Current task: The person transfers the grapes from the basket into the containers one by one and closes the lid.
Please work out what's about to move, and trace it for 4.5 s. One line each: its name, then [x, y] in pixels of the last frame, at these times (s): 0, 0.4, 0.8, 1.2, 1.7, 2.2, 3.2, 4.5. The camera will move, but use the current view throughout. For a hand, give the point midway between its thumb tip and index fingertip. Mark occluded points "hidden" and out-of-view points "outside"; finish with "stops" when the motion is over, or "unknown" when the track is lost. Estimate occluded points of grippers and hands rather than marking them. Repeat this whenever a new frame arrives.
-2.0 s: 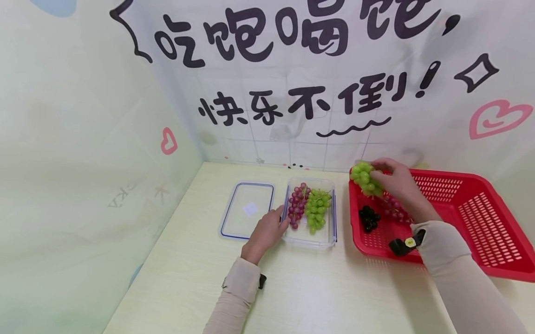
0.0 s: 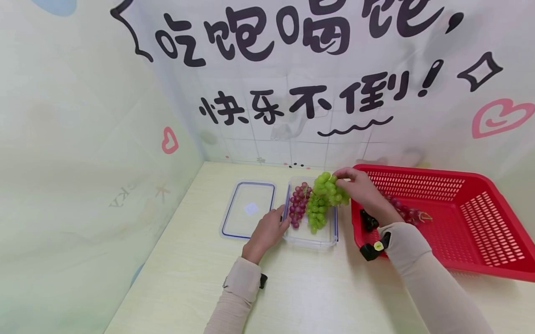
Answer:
green grape bunch: [330, 189] [327, 195] [325, 198] [322, 203] [316, 210] [314, 219] [311, 229] [311, 229]
right hand: [327, 179] [323, 184] [320, 188] [315, 192] [308, 199] [307, 201] [318, 193] [349, 181]

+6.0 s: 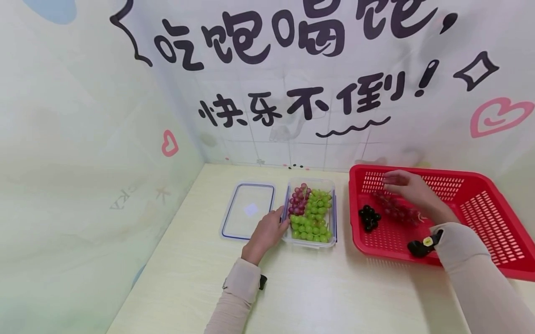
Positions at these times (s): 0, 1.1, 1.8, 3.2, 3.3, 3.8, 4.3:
right hand: [375, 181] [379, 189] [381, 197] [378, 200] [378, 200] [377, 198] [376, 193]

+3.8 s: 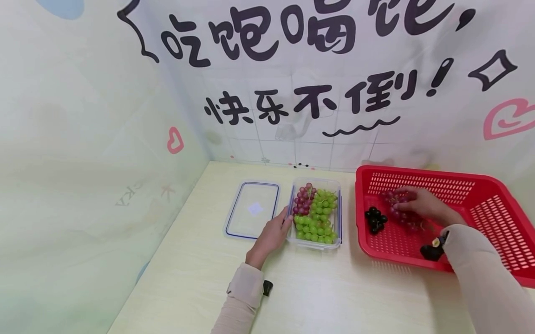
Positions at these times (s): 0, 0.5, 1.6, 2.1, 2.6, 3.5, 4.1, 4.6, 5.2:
red grape bunch: [404, 209] [401, 204] [385, 184] [372, 180] [356, 180] [338, 183] [327, 184] [318, 190] [310, 201]
right hand: [384, 199] [383, 194] [371, 170] [357, 165] [343, 167] [324, 169] [313, 171] [307, 176] [301, 188]

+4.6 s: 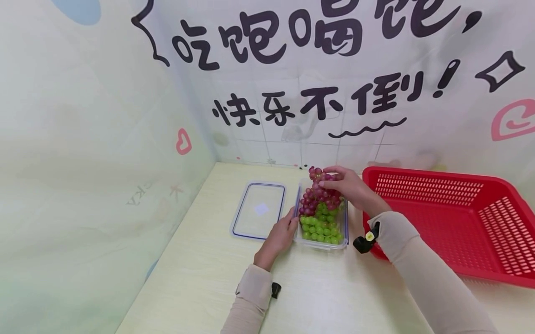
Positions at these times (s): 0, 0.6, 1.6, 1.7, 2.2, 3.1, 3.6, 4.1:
red grape bunch: [324, 190] [316, 202] stops
right hand: [313, 176] [307, 189] [309, 193] [310, 192] [323, 181] [352, 175] [364, 179] [367, 186]

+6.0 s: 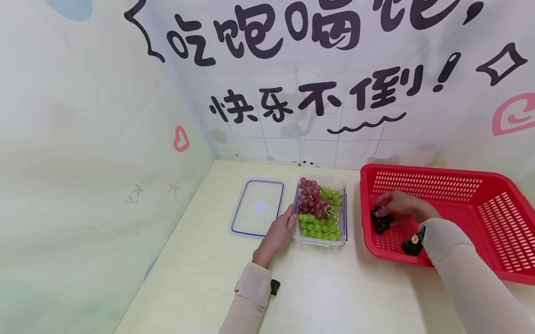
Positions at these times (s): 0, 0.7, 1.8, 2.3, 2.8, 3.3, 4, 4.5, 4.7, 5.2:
black grape bunch: [381, 219] [382, 217] [384, 198] [383, 193] [379, 187] [374, 178] [358, 177] [349, 178] [345, 179] [338, 180]
right hand: [367, 212] [370, 209] [370, 189] [369, 183] [367, 176] [363, 168] [349, 167] [340, 169] [336, 170] [329, 171]

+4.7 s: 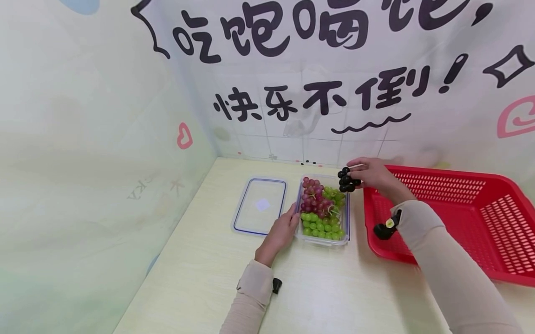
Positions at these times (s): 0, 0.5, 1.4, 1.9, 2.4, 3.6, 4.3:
black grape bunch: [349, 179] [342, 180] [333, 187] stops
right hand: [339, 170] [333, 170] [322, 178] [321, 180] [322, 179] [319, 179] [283, 190]

